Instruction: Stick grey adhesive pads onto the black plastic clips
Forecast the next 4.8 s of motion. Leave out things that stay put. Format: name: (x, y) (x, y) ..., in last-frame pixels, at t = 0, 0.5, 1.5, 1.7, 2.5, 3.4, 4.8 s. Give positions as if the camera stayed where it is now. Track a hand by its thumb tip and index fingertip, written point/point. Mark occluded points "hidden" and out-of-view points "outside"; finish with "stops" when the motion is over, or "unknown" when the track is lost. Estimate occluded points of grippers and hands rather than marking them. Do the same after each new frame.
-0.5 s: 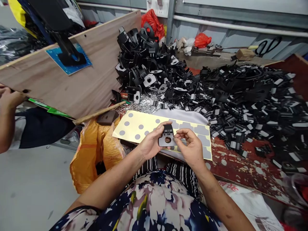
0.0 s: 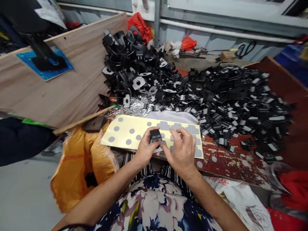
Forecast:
black plastic clip: hidden hidden (153, 127) (149, 126) (162, 134) (161, 135) hidden
grey adhesive pad: hidden hidden (164, 126) (163, 142) (163, 139) (164, 142) hidden
right hand: (163, 144)/(167, 131) (231, 104)/(230, 99) (171, 130)/(168, 129) (173, 139)/(171, 136) (171, 136)/(172, 131) (169, 141)/(168, 131) (211, 117)/(207, 116)

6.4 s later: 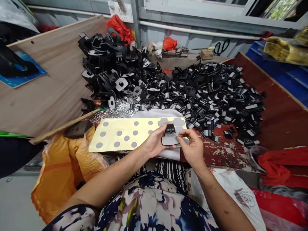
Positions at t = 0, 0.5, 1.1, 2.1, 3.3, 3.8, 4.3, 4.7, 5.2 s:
yellow backing sheet with grey pads: (139, 134) (139, 134) (139, 134) (139, 134) (139, 134) (130, 131) (134, 130) stops
black plastic clip: (170, 133) (169, 134) (164, 134) (142, 130) hidden hidden hidden hidden hidden
black plastic clip: hidden hidden hidden hidden hidden (184, 83) (146, 123) (146, 125) (151, 129)
grey adhesive pad: (170, 139) (169, 140) (165, 143) (146, 133) hidden hidden hidden hidden hidden
grey adhesive pad: hidden hidden hidden hidden (165, 128) (165, 128) (165, 128) (157, 135) (159, 137)
left hand: (167, 124)/(173, 125) (174, 135)/(171, 125) (171, 139)/(166, 127) (146, 127)/(145, 123) (144, 100)/(143, 93) (138, 132)/(141, 124) (148, 123)/(144, 114) (150, 124)/(144, 118) (150, 121)/(154, 118)
right hand: (179, 137)/(179, 135) (178, 138)/(178, 138) (175, 139)/(173, 133) (168, 137)/(164, 137) (174, 90)/(167, 88) (187, 88)/(186, 89) (168, 129)/(162, 125) (165, 136)/(163, 138) (168, 132)/(169, 127)

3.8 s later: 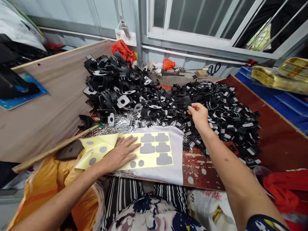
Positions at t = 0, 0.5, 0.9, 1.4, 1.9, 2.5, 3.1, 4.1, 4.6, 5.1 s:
black plastic clip: (184, 103) (147, 143) (147, 145) (154, 152) (156, 153) (156, 154) (157, 157) hidden hidden hidden
black plastic clip: hidden hidden hidden hidden hidden hidden hidden hidden (169, 147) (177, 142)
grey adhesive pad: (147, 148) (147, 148) (160, 158) (164, 162) (157, 159) (157, 159) hidden hidden hidden hidden
left hand: (138, 153)/(141, 144) (149, 143)/(145, 133) (151, 143)/(145, 136) (153, 144)/(156, 139) (151, 143)/(157, 139) (153, 146)/(157, 140) (163, 161)/(159, 145) (156, 148)/(157, 144) (170, 144)/(169, 131) (180, 143)/(178, 136)
right hand: (188, 107)/(186, 108) (170, 149)/(163, 145) (168, 158)/(165, 160) (171, 156)/(172, 149) (166, 152)/(167, 150) (166, 153)/(166, 152) (165, 157)/(171, 147) (190, 112)/(190, 111) (185, 142)/(182, 144) (183, 162)/(181, 163)

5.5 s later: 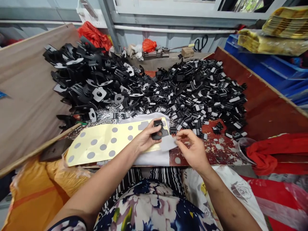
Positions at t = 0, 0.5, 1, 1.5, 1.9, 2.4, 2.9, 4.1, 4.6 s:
yellow backing sheet with grey pads: (118, 140) (118, 140) (118, 140) (118, 140) (118, 140) (118, 140) (118, 140) hidden (136, 131)
black plastic clip: (159, 130) (157, 136) (155, 136) (154, 135) (155, 137) (128, 134) (92, 48) hidden hidden
grey adhesive pad: (167, 143) (158, 141) (156, 141) (156, 145) (155, 147) (132, 139) (92, 50) hidden hidden
grey adhesive pad: hidden hidden hidden hidden hidden hidden (160, 132) hidden (163, 145)
left hand: (163, 127)/(161, 120) (154, 127)/(161, 124) (153, 130)/(158, 125) (161, 139)/(156, 129) (156, 140)/(156, 134) (135, 134)/(134, 131) (83, 69)/(81, 60) unknown
right hand: (176, 143)/(176, 139) (167, 138)/(169, 135) (165, 138)/(167, 137) (162, 142)/(165, 135) (164, 140)/(161, 140) (157, 144)/(154, 146) (172, 107)/(165, 106) (166, 135)/(163, 137) (172, 150)/(168, 147)

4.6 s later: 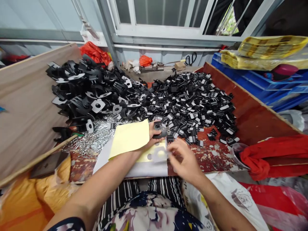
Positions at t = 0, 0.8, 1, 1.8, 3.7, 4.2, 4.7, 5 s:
yellow backing sheet with grey pads: (133, 141) (124, 149) (125, 149) (125, 152) hidden (116, 148) (99, 151) (99, 151)
black plastic clip: (160, 130) (159, 143) (159, 143) (159, 142) (127, 86) hidden hidden hidden
black plastic clip: hidden hidden hidden hidden hidden (192, 89) (129, 143) (128, 146)
grey adhesive pad: (160, 154) (160, 148) (160, 149) (161, 150) (126, 86) hidden hidden hidden
left hand: (162, 130)/(160, 122) (155, 132)/(162, 131) (155, 133)/(162, 132) (163, 151)/(159, 133) unknown
right hand: (169, 159)/(165, 156) (170, 145)/(169, 144) (169, 145)/(169, 144) (168, 148)/(167, 141) (151, 95)/(151, 88) (190, 92)/(192, 88) (146, 138)/(139, 134) (146, 137)/(141, 134)

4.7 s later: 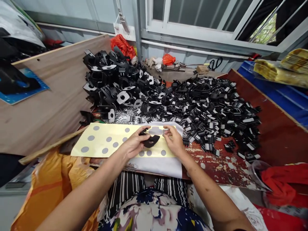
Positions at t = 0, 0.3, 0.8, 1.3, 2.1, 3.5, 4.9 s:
black plastic clip: (150, 139) (148, 141) (138, 130) (153, 141) (153, 142) (158, 151) hidden
grey adhesive pad: (155, 131) (155, 131) (154, 139) (159, 146) (157, 146) (154, 159) hidden
left hand: (152, 136)/(150, 127) (148, 144)/(150, 131) (141, 127)/(136, 121) (150, 132)/(154, 130) (148, 133)/(154, 131) (160, 151)/(159, 136) (174, 152)/(172, 141)
right hand: (164, 137)/(159, 131) (163, 136)/(158, 132) (162, 141)/(160, 142) (165, 141)/(167, 139) (162, 142)/(162, 141) (171, 141)/(167, 141) (177, 138)/(174, 139)

